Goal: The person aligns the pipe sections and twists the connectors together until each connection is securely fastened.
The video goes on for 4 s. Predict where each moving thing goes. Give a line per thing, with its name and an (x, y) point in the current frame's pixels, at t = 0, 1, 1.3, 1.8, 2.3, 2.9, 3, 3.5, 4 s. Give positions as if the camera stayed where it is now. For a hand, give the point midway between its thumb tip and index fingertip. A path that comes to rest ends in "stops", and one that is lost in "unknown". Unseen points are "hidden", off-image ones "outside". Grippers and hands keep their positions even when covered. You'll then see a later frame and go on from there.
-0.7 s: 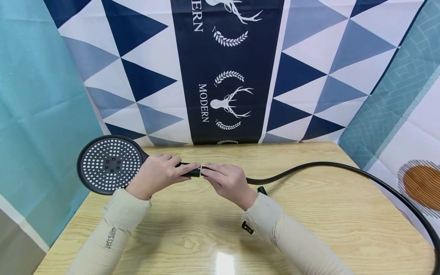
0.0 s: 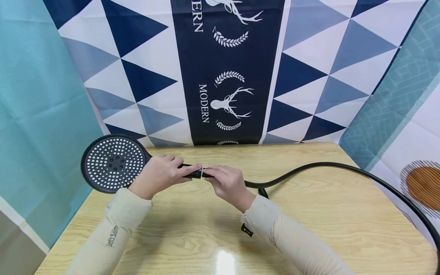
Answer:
black handheld shower head: (124, 164) (126, 165) (125, 165) (123, 164) (121, 163) (121, 162) (121, 162) (134, 166) (138, 170)
left hand: (202, 172) (202, 176) (202, 176) (201, 173) (200, 171) (200, 170) (200, 170) (192, 166) (187, 170)

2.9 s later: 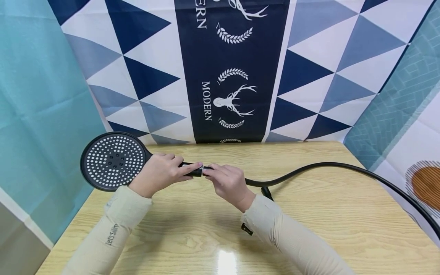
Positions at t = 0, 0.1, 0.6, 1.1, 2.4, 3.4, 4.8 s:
black handheld shower head: (123, 162) (124, 158) (137, 165) (139, 171) (147, 187) (144, 188) (141, 192)
left hand: (203, 170) (203, 170) (195, 166) (190, 170) (192, 196) (193, 193) (130, 208)
right hand: (210, 172) (211, 171) (219, 168) (219, 171) (219, 191) (223, 182) (288, 192)

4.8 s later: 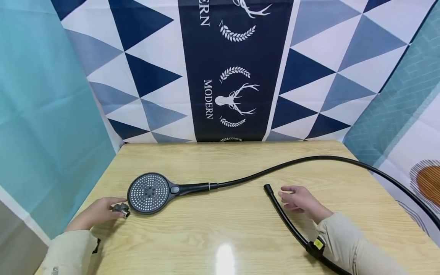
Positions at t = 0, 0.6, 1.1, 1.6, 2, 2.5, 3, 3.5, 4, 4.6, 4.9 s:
silver metal angle valve: (122, 209) (122, 209) (124, 212) (109, 202) (134, 182) (180, 168) (196, 176) (205, 186) (217, 192) stops
left hand: (132, 207) (132, 211) (134, 216) (122, 200) (146, 183) (192, 170) (208, 177) (215, 186) (226, 191) stops
right hand: (289, 191) (282, 197) (280, 197) (276, 192) (269, 180) (261, 190) (252, 195) (247, 198) (242, 199) stops

